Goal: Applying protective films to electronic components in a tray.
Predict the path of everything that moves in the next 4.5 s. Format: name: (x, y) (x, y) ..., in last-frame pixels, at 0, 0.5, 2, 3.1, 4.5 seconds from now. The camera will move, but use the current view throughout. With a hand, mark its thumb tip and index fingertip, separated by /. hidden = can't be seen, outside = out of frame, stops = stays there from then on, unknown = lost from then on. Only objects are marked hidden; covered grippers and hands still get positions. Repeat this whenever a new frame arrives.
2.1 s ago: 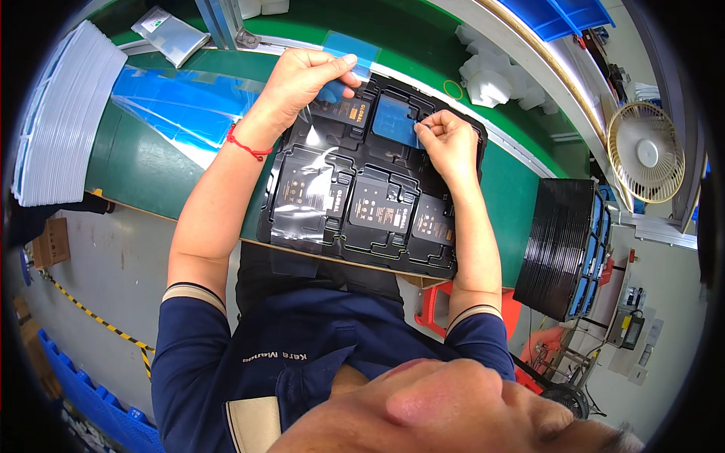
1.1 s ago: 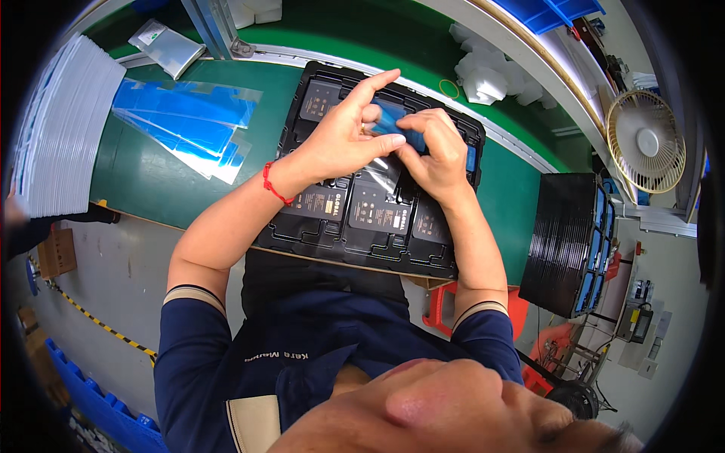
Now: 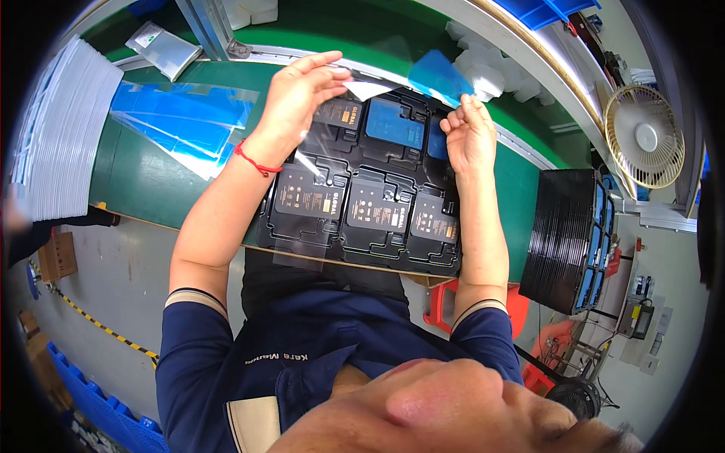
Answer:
blue protective film: (439, 77) (394, 109) (344, 101) (341, 105) (316, 96)
clear backing sheet: (317, 170) (308, 171) (259, 174) (263, 179) hidden
left hand: (330, 71)/(337, 55) (366, 93)/(378, 106) (284, 96)/(310, 70) (294, 99)/(322, 82) (225, 87)/(186, 76)
right hand: (466, 99)/(466, 98) (417, 131)/(418, 108) (370, 106)/(378, 109) (364, 116)/(378, 98) (466, 296)/(465, 291)

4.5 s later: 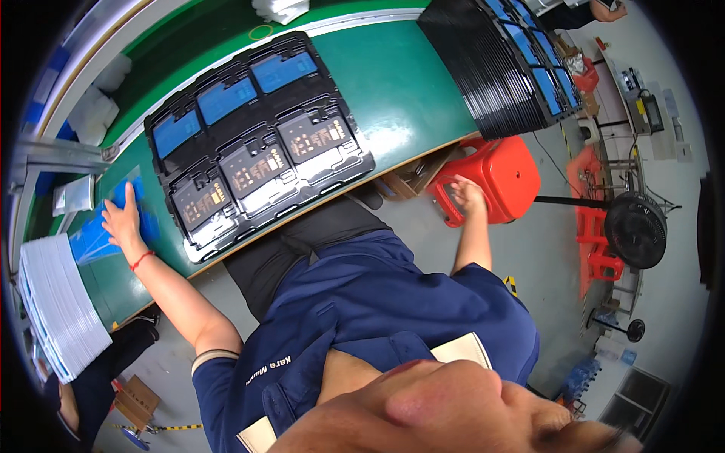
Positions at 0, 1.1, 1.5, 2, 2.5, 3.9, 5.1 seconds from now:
clear backing sheet with blue films: (100, 232) (103, 234) (76, 212) (194, 111) (200, 105) (186, 116) (191, 143)
blue protective film: hidden hidden hidden hidden (226, 95) (221, 107) (314, 134)
left hand: (128, 183)/(103, 199) (110, 214)/(105, 217) (67, 213)/(80, 224) (192, 108)/(171, 139) (186, 106)/(173, 98) (213, 118)/(210, 119) (181, 118)/(177, 97)
right hand: (460, 180)/(456, 176) (424, 146)/(419, 147) (429, 181)/(424, 168) (222, 94)/(208, 72) (235, 71)/(235, 66) (237, 97)/(231, 57) (345, 123)/(355, 124)

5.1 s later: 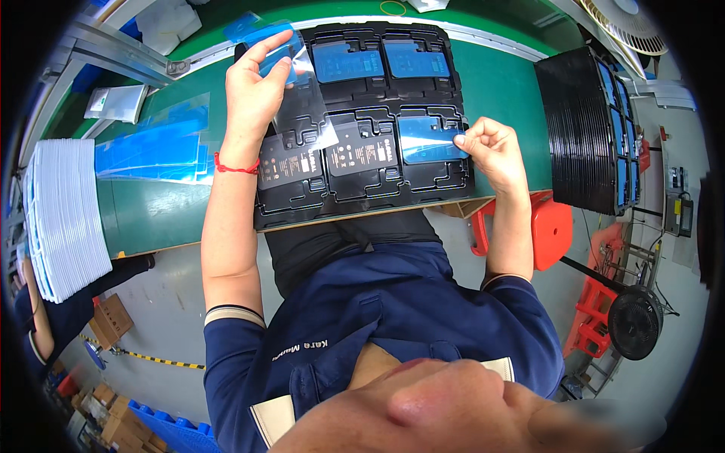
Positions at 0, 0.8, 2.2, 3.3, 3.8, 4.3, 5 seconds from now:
clear backing sheet with blue films: (297, 91) (301, 97) (319, 55) (291, 127) (293, 135) (293, 134) (290, 128)
blue protective film: (431, 138) (429, 140) (420, 152) stops
blue protective film: hidden hidden (382, 11) (365, 128) (363, 145) stops
left hand: (289, 58)/(292, 34) (291, 60)/(296, 38) (302, 50)/(297, 87) (281, 44)/(277, 29) (285, 51)/(283, 33) stops
right hand: (457, 139)/(467, 144) (452, 142)/(462, 148) (413, 6)/outside (397, 116)/(406, 118) (391, 136)/(399, 138) stops

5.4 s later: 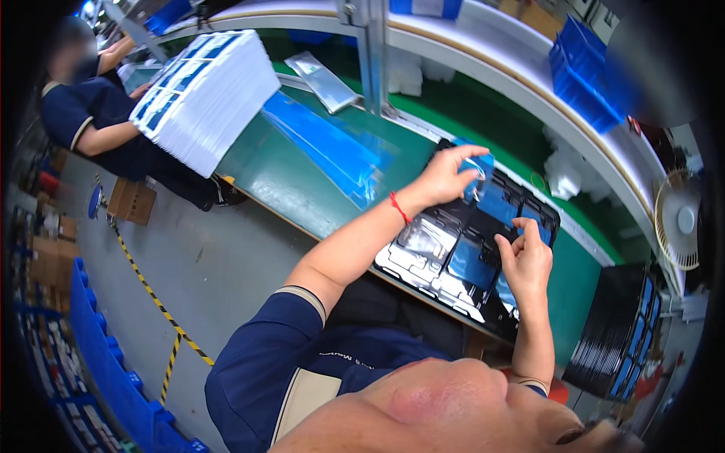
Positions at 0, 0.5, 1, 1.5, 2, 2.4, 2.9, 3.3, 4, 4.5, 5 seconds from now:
clear backing sheet with blue films: (447, 210) (445, 211) (445, 214) (503, 178) (476, 190) (468, 208) (468, 199) (397, 101) (410, 142) stops
blue protective film: (476, 170) (480, 170) (491, 175) (535, 164) (530, 173) (489, 179) (513, 163) (445, 217) (426, 235) stops
left hand: (477, 174)/(487, 155) (473, 181)/(486, 134) (481, 176)/(482, 180) (482, 163)/(465, 181) (476, 175)/(469, 168) (480, 176)/(465, 179) (455, 136)/(444, 121) (407, 106)/(414, 85) (435, 150)/(446, 139) stops
right hand: (501, 239)/(517, 223) (482, 180)/(490, 167) (494, 180)/(501, 174) (544, 170)/(536, 172) (526, 175)/(535, 165) (498, 183)/(513, 153) (533, 179)/(533, 182) (470, 223)/(474, 229) (448, 241)/(453, 246) stops

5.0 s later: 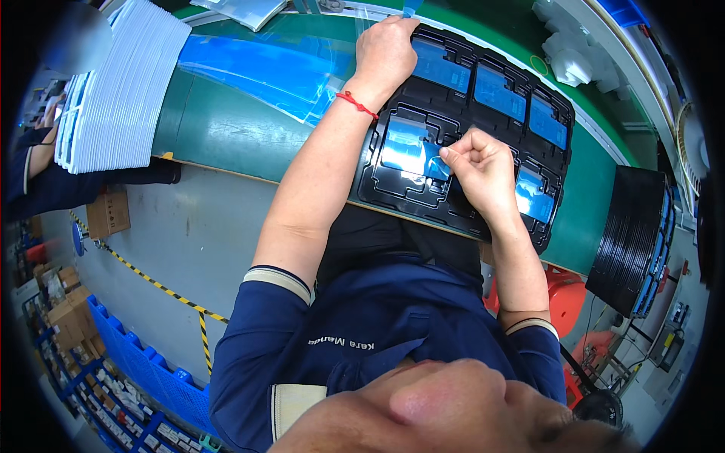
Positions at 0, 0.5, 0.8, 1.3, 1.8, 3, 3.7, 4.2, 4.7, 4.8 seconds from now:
black plastic tray of components: (470, 130) (470, 130) (470, 130) (474, 129) (480, 117) (647, 262) (651, 245) stops
clear backing sheet with blue films: (368, 32) (368, 31) (367, 31) (370, 25) (370, 19) (363, 16) (368, 13) (360, 6) stops
blue protective film: (415, 148) (411, 146) (666, 211) stops
left hand: (403, 39)/(415, 22) (403, 39)/(415, 23) (401, 39)/(414, 24) (400, 35)/(415, 25) (399, 36)/(412, 24) (406, 35)/(397, 19) (402, 35)/(392, 16) (397, 32)/(389, 14) (398, 33)/(388, 15) (406, 34)/(396, 15)
right hand: (444, 151)/(451, 159) (444, 157)/(451, 148) (471, 164)/(490, 139) (559, 166)/(563, 169) (578, 163)/(575, 154) (641, 335)/(646, 327) (639, 301)/(633, 302) (638, 292)/(643, 308) (636, 283)/(640, 279) (637, 289)/(640, 280)

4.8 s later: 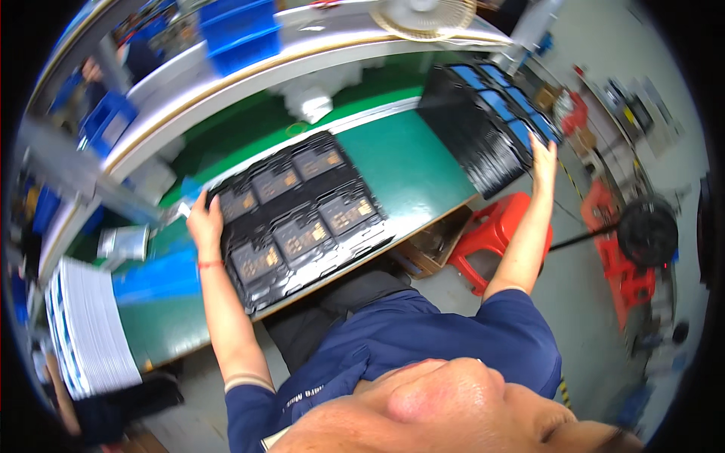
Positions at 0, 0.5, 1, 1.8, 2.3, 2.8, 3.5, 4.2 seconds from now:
clear backing sheet with blue films: (187, 202) (192, 198) (194, 194) (195, 199) (196, 200) (205, 177) (289, 167) (289, 161)
left hand: (218, 195)/(206, 188) (223, 189)/(213, 182) (225, 188)/(214, 181) (220, 190)/(214, 186) (219, 192)/(216, 192) (222, 190)/(217, 168) (303, 168)/(290, 140) (292, 177)/(288, 138)
right hand: (536, 142)/(532, 136) (529, 140)/(529, 131) (517, 139)/(523, 134) (518, 140)/(524, 137) (513, 138)/(521, 137) (446, 136)/(459, 124) (308, 169)/(304, 157) (314, 157)/(313, 153)

